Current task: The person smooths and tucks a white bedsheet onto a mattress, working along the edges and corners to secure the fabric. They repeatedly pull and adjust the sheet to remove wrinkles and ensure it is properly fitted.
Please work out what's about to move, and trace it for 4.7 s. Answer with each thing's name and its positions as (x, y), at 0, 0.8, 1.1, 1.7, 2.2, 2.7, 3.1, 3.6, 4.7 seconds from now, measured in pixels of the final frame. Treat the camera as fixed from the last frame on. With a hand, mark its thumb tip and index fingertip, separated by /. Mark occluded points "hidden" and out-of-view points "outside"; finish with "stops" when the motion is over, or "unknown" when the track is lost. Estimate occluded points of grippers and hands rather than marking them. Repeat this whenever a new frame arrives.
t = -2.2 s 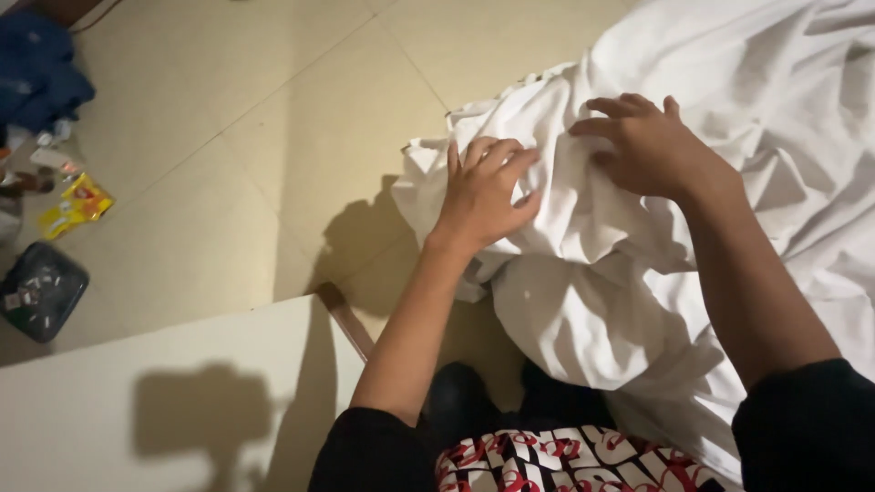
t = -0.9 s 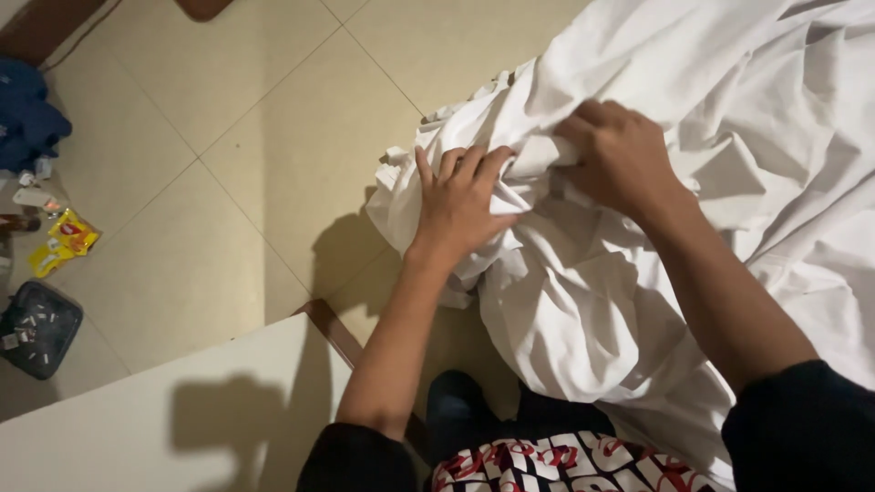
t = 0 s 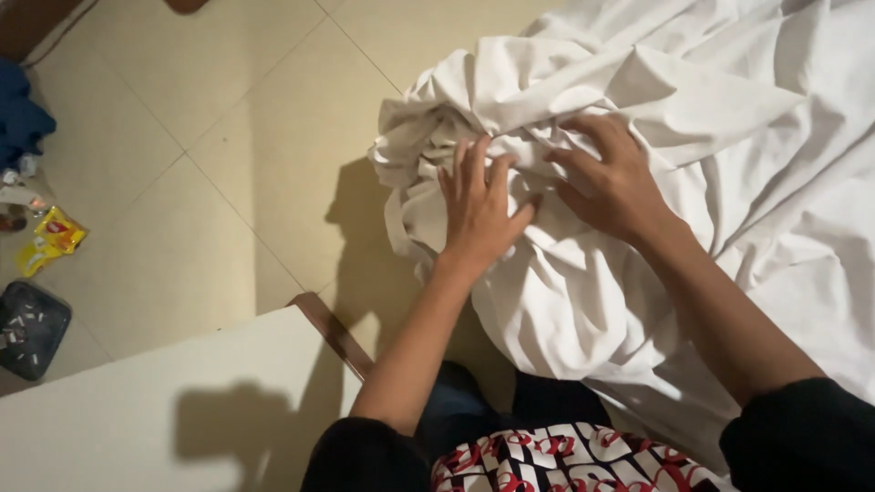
crumpled white bedsheet: (684, 130) (620, 150) (596, 144) (573, 158) (576, 157) (598, 147) (636, 140) (630, 151) (636, 166)
left hand: (532, 207)/(512, 159) (589, 275)/(574, 212) (553, 240)/(548, 234) (547, 252)/(544, 247) (605, 300)/(600, 255) (641, 294)/(645, 238) (650, 283)/(655, 239) (616, 267)/(617, 232) (602, 237)/(606, 190)
right hand: (560, 183)/(552, 152) (619, 267)/(612, 200) (589, 234)/(586, 220) (595, 234)/(591, 223) (627, 315)/(631, 261) (653, 259)/(662, 244) (679, 279)/(672, 238) (691, 249)/(680, 236) (739, 210)/(742, 205)

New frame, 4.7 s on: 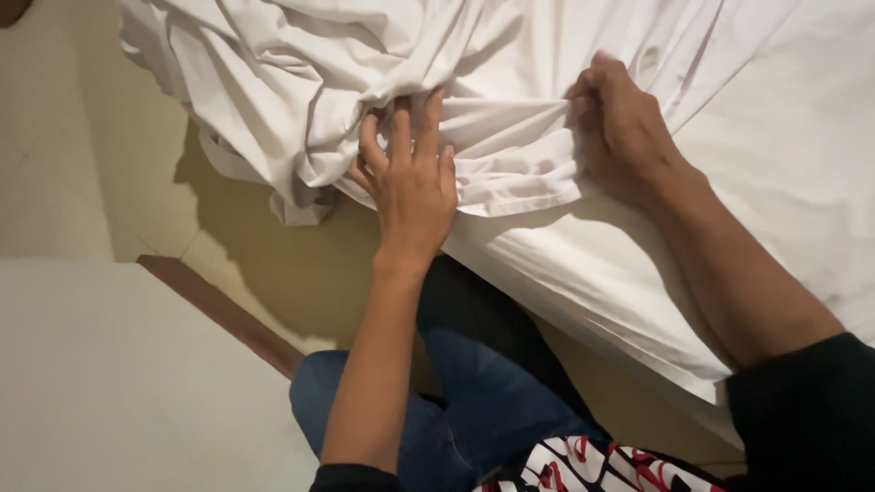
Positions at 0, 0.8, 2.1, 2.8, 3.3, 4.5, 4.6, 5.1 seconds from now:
crumpled white bedsheet: (465, 61) outside outside (469, 7) outside outside outside outside
left hand: (451, 154)/(439, 96) (429, 113)/(427, 108) (469, 187)/(449, 165) (496, 174)/(480, 153) (482, 179)/(465, 162) (407, 131)/(377, 109) (395, 123)/(386, 123) (384, 129)/(384, 121)
right hand: (582, 96)/(584, 90) (575, 63)/(572, 63) (524, 152)/(506, 118) (540, 119)/(515, 93) (520, 120)/(512, 108) (437, 86)/(403, 42) (430, 79)/(412, 65) (463, 15)/(457, 3)

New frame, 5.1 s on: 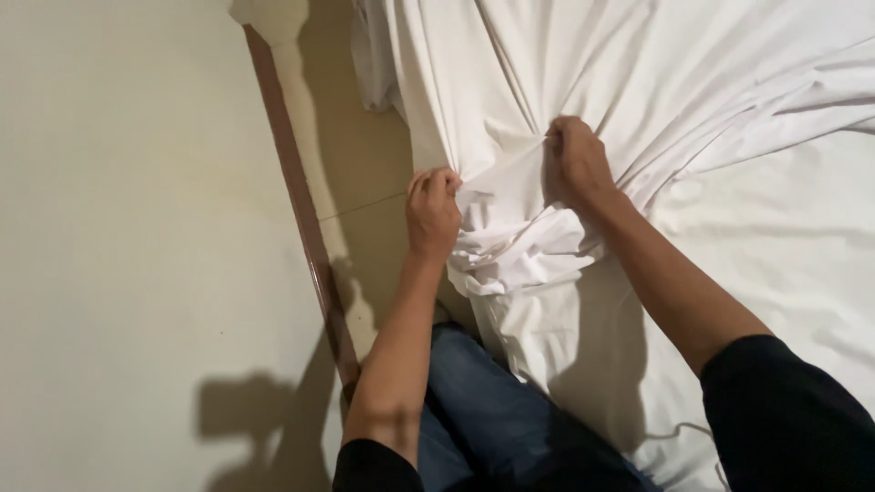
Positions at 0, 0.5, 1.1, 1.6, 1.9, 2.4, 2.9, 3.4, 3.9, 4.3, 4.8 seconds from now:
crumpled white bedsheet: (588, 75) (583, 84) (562, 105) (563, 116) (569, 120) (569, 119) (557, 107) (565, 95) (557, 84) (540, 89) (517, 72)
left hand: (449, 185)/(452, 182) (469, 237)/(471, 236) (444, 230)/(442, 216) (438, 223)/(435, 221) (447, 247)/(445, 245) (482, 293)/(478, 291) (469, 277)/(455, 257) (467, 207)/(447, 170) (447, 183)/(449, 179) (471, 232)/(468, 230) (454, 229)/(449, 215)
right hand: (553, 137)/(553, 128) (554, 182)/(552, 174) (512, 189)/(509, 166) (490, 191)/(483, 189) (504, 185)/(510, 182) (503, 207)/(501, 199) (515, 192)/(510, 170) (516, 173)/(530, 126) (539, 141)/(536, 138) (541, 166)/(539, 162) (523, 183)/(526, 175)

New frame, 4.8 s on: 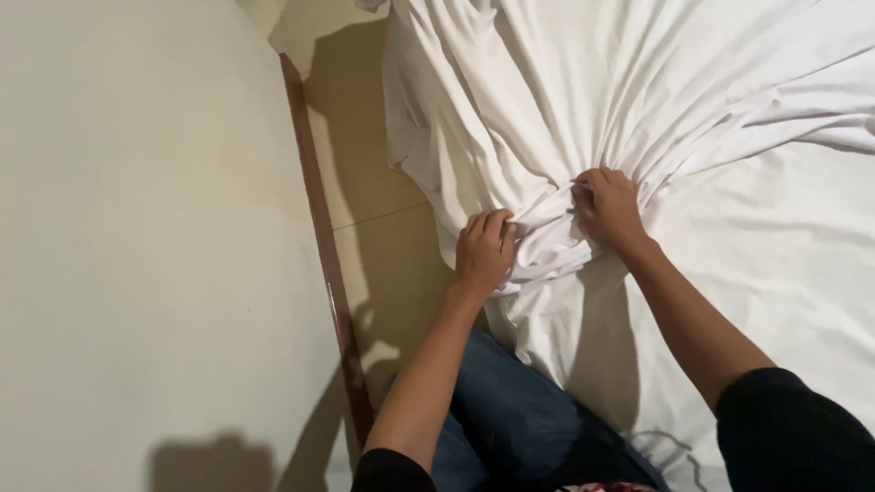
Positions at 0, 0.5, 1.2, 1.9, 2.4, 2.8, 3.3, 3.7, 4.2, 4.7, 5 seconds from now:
left hand: (513, 228)/(509, 215) (485, 160)/(474, 126) (482, 110)/(463, 61) (489, 72)/outside (542, 70)/outside (582, 37)/outside outside (672, 1)/outside (776, 48)/outside outside outside
right hand: (576, 191)/(579, 184) (548, 141)/(546, 115) (605, 92)/(611, 37) (714, 82)/(776, 1) (767, 87)/(854, 5) (814, 104)/outside (791, 89)/outside (781, 141)/(874, 123) outside outside outside

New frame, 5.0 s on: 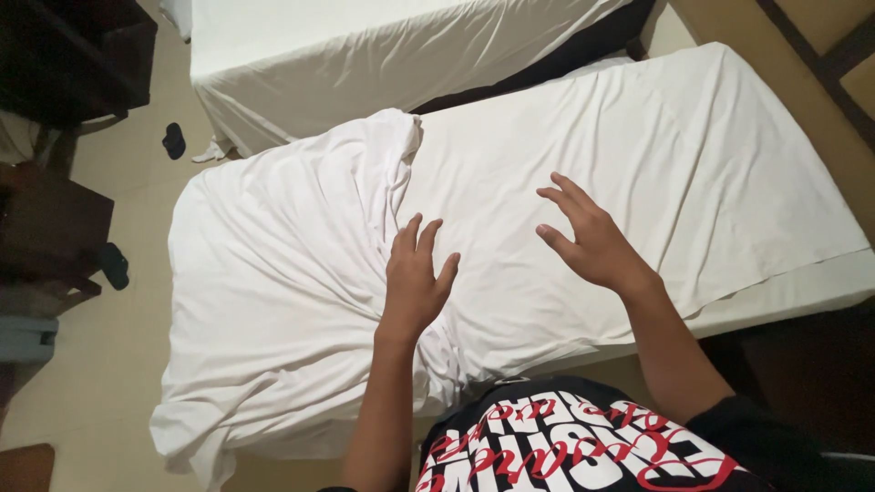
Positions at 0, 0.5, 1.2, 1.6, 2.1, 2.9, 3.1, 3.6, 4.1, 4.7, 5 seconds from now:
left hand: (456, 257)/(437, 220) (459, 261)/(441, 225) (462, 262)/(446, 226) (464, 265)/(448, 229) (461, 275)/(445, 239) (458, 280)/(446, 244) (449, 287)/(437, 250) (438, 289)/(434, 253) (447, 293)/(439, 258) (469, 308)/(457, 273) (474, 312)/(461, 276)
right hand: (540, 230)/(540, 193) (542, 234)/(542, 198) (545, 235)/(545, 200) (544, 236)/(544, 201) (523, 244)/(522, 208) (506, 257)/(507, 221) (493, 267)/(497, 232) (484, 277)/(493, 245) (497, 281)/(505, 247) (527, 289)/(530, 255) (532, 297)/(533, 261)

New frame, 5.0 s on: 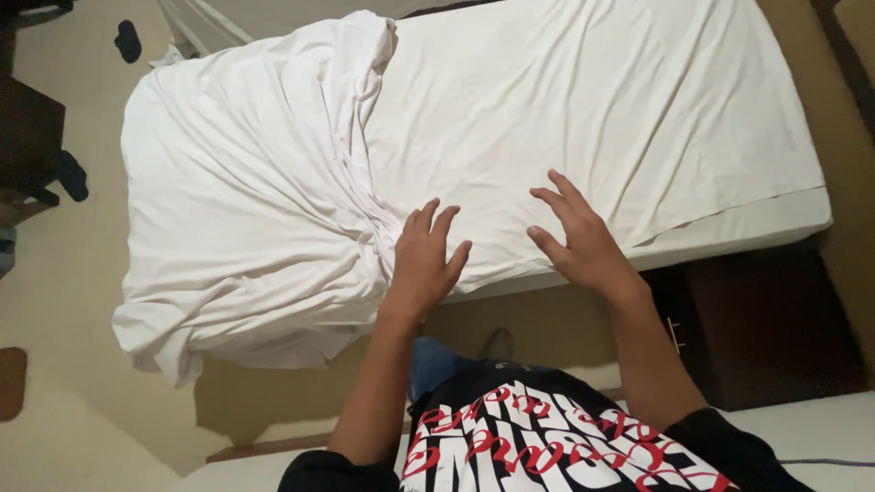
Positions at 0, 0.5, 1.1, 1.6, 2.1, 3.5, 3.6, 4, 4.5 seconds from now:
left hand: (467, 245)/(454, 207) (461, 235)/(456, 186) (450, 215)/(452, 162) (439, 209)/(443, 162) (438, 205)/(447, 159) (479, 215)/(486, 171) (478, 219)/(483, 173) (479, 222)/(484, 177) (467, 229)/(470, 185)
right hand: (530, 231)/(533, 193) (530, 215)/(536, 177) (502, 201)/(513, 164) (514, 192)/(531, 158) (551, 198)/(576, 167) (571, 211)/(586, 176) (569, 214)/(583, 179) (562, 215)/(576, 182) (549, 223)/(561, 188)

